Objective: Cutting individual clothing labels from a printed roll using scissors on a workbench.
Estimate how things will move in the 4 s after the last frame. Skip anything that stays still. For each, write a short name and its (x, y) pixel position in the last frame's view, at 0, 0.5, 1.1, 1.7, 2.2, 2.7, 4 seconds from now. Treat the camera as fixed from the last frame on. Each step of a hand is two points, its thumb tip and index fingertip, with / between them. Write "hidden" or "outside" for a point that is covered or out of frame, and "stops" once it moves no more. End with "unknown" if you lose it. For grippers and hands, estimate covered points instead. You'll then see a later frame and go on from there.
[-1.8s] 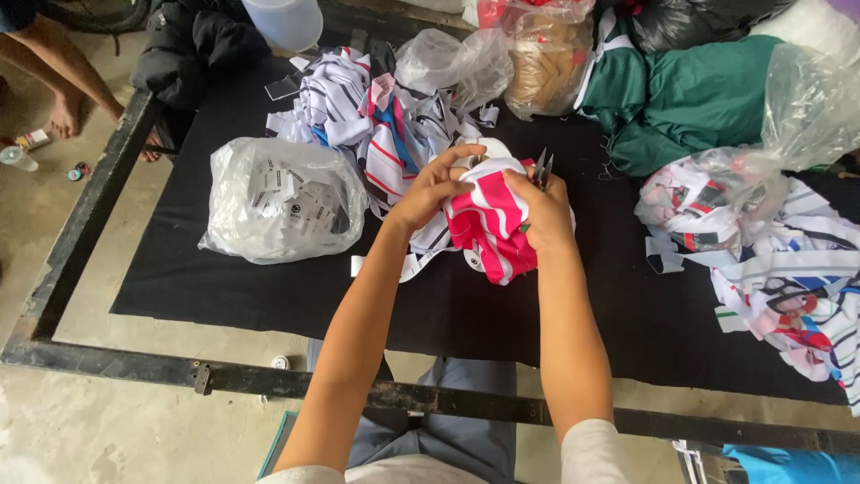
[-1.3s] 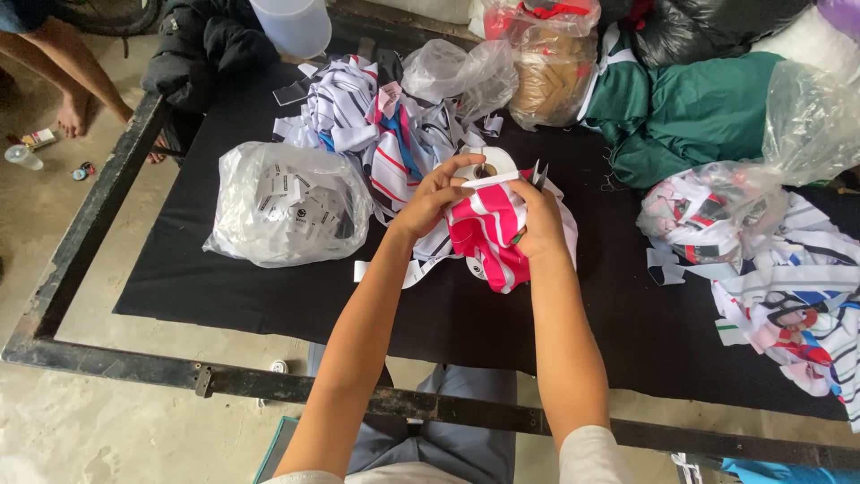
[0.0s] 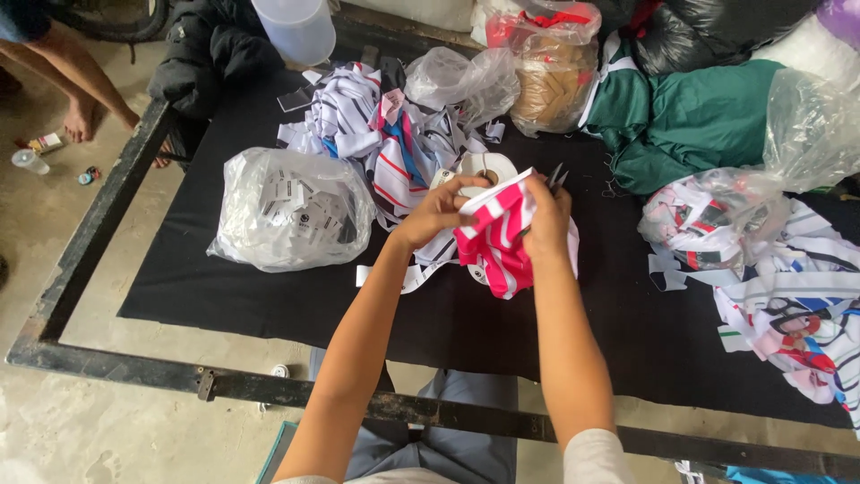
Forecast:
pink and white striped fabric: (503, 237) (519, 233) (543, 238) (557, 233) (556, 202) (550, 179) (554, 189)
thread snip scissors: (555, 180) (579, 168) (614, 158) hidden hidden hidden hidden
small label roll: (477, 273) (477, 273) (477, 273) (466, 239) (438, 245) (443, 241) (507, 248)
printed label strip: (368, 276) (368, 276) (368, 276) (396, 278) (428, 279) (430, 273) (453, 259)
left hand: (473, 224)/(486, 184) (486, 219)/(495, 183) (473, 258)/(474, 220) (471, 260)/(454, 247) (432, 267)/(418, 265) (436, 271)/(423, 266) (407, 268)/(403, 252)
right hand: (519, 177)/(530, 182) (542, 162)/(549, 175) (595, 154)/(593, 153) (541, 238)/(528, 229) (572, 197)/(581, 193) (544, 208)/(561, 194) (497, 252)/(541, 232)

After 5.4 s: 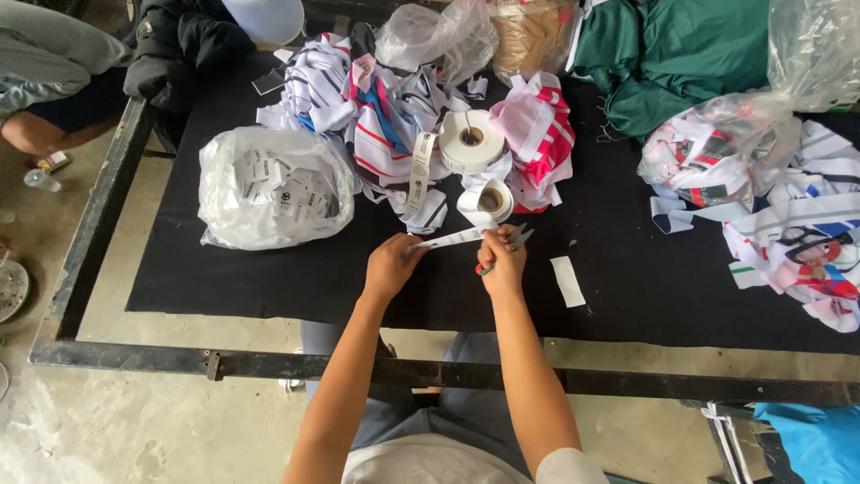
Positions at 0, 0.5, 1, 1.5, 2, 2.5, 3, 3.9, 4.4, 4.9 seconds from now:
thread snip scissors: (515, 239) (553, 246) (508, 233) (444, 262) (462, 259) (483, 252) (474, 258) (477, 251) (469, 250) (458, 267)
printed label strip: (451, 238) (467, 241) (448, 223) (438, 230) (444, 238) (446, 242) (441, 243) (440, 243) (438, 249) (436, 262)
left hand: (426, 249)/(423, 244) (415, 250)/(415, 250) (403, 235)/(395, 216) (431, 250)/(424, 230) (439, 260)/(431, 231) (438, 266)/(432, 241) (439, 261)/(439, 254) (434, 264)/(428, 229) (433, 271)/(438, 250) (434, 262)/(434, 234)
right hand: (485, 231)/(499, 231) (529, 226)/(540, 231) (498, 229)/(516, 220) (426, 263)/(424, 236) (446, 258)/(442, 238) (471, 248)/(466, 225) (460, 255)/(455, 231) (462, 252)/(458, 226) (452, 251)/(453, 226) (434, 267)/(443, 268)

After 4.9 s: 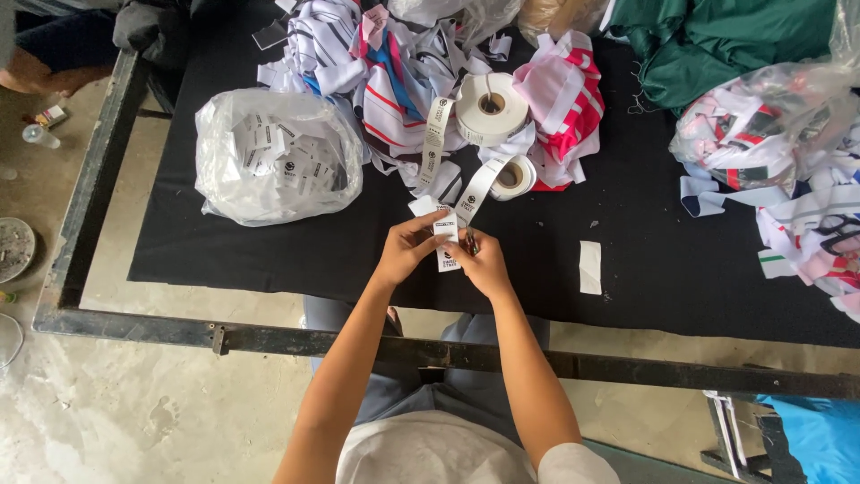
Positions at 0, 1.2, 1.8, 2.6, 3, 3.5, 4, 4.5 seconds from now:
thread snip scissors: (470, 245) (464, 253) (462, 255) (502, 235) (509, 227) (518, 217) (497, 232) (469, 260)
printed label strip: (447, 239) (431, 236) (431, 238) (435, 196) (444, 213) (442, 236) (437, 237) (425, 236)
left hand: (447, 241)/(447, 211) (435, 230)/(431, 206) (429, 224)/(424, 205) (382, 154)/(384, 135) (430, 208)/(418, 179) (436, 225)/(436, 208) (426, 219)/(426, 207) (403, 208)/(397, 198)
right hand: (445, 245)/(454, 246) (443, 255)/(443, 251) (441, 259)/(442, 253) (477, 245)/(480, 239) (464, 251)/(463, 245) (496, 211)/(521, 186) (480, 225)/(486, 213) (445, 266)/(447, 247)

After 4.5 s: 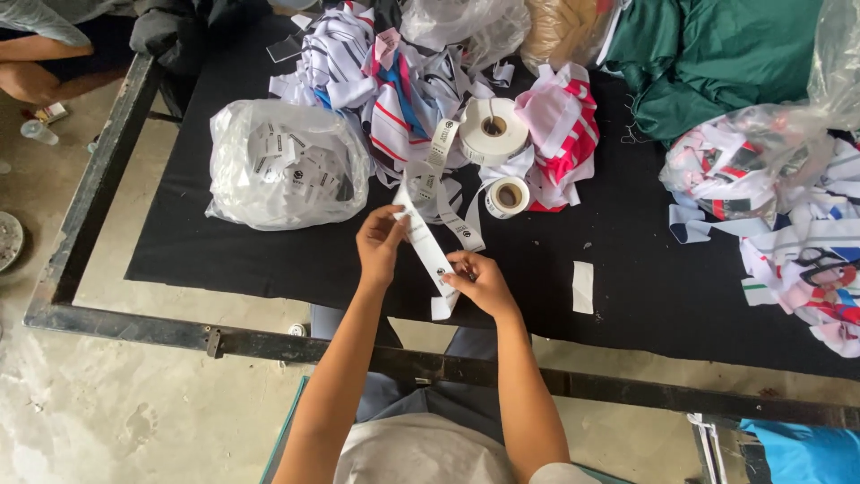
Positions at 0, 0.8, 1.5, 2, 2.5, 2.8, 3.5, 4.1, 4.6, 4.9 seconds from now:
thread snip scissors: (468, 273) (491, 255) (507, 249) (504, 240) (476, 249) (487, 256) hidden hidden hidden hidden
printed label strip: (426, 247) (438, 234) (456, 248) (454, 246) (434, 247) (433, 248) (445, 253) stops
left hand: (406, 219)/(401, 209) (428, 235)/(410, 222) (453, 257)/(453, 243) (450, 261)/(456, 246) (441, 246)/(439, 226) (436, 250)/(435, 225) (448, 261)/(453, 238) stops
right hand: (444, 278)/(447, 260) (464, 255)/(466, 246) (478, 245)/(484, 242) (478, 239)/(483, 227) (469, 252)/(470, 235) (481, 250)/(477, 249) (469, 248)/(464, 263) (470, 249)/(465, 266) stops

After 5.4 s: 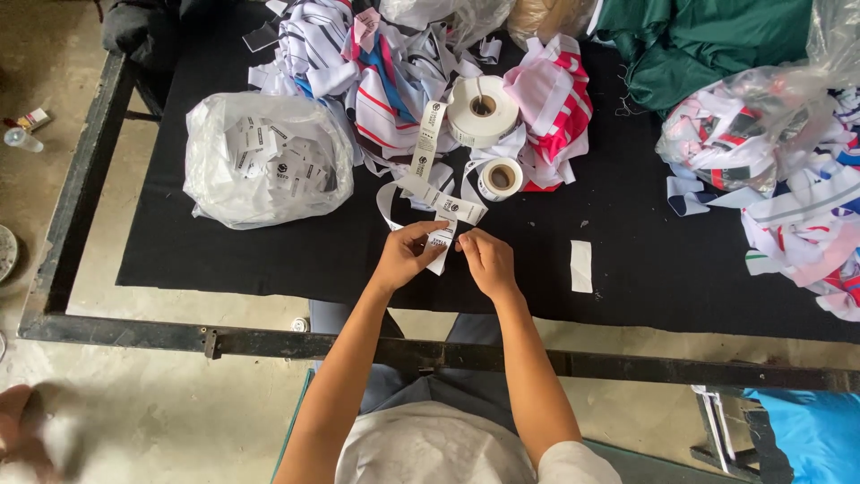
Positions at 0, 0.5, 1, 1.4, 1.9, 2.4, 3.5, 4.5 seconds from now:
right hand: (462, 231)/(466, 256) (462, 234)/(461, 253) (461, 235)/(461, 252) (460, 236)/(460, 252) (458, 236)/(461, 253) (459, 235)/(461, 253) (456, 236)/(459, 251) (468, 239)/(472, 229)

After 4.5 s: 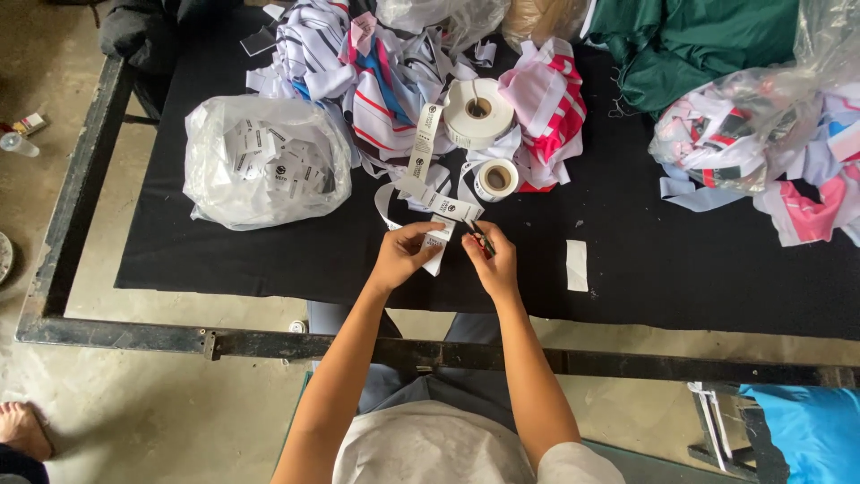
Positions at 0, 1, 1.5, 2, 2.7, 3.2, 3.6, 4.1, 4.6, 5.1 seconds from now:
thread snip scissors: (481, 239) (470, 242) (462, 242) (483, 232) (465, 244) (463, 251) (464, 253) (485, 241) (536, 244) (567, 257)
printed label strip: (435, 242) (442, 244) (434, 241) (449, 240) (436, 273) (408, 266) stops
single printed label: hidden hidden hidden hidden (432, 241) (431, 243) (432, 243) (364, 188) hidden hidden
blank white label: (576, 265) (576, 265) (576, 265) (576, 265) (576, 265) (576, 265) (576, 265) (576, 265) (576, 265) (562, 256)
left hand: (440, 249)/(444, 227) (453, 244)/(441, 238) (432, 233)/(430, 236) (441, 249)/(441, 228) (438, 247)/(432, 239) (431, 239)/(426, 239) (414, 228)/(422, 233) (342, 196)/(348, 196) (310, 189)/(265, 186) (321, 213)/(310, 215)
right hand: (466, 239)/(469, 229) (460, 243)/(465, 239) (448, 245)/(451, 243) (459, 241)/(460, 237) (450, 248)/(458, 267) (442, 258)/(458, 268) (437, 257)/(450, 268) (463, 241)/(461, 240) (521, 235)/(522, 235) (559, 269)/(569, 269)

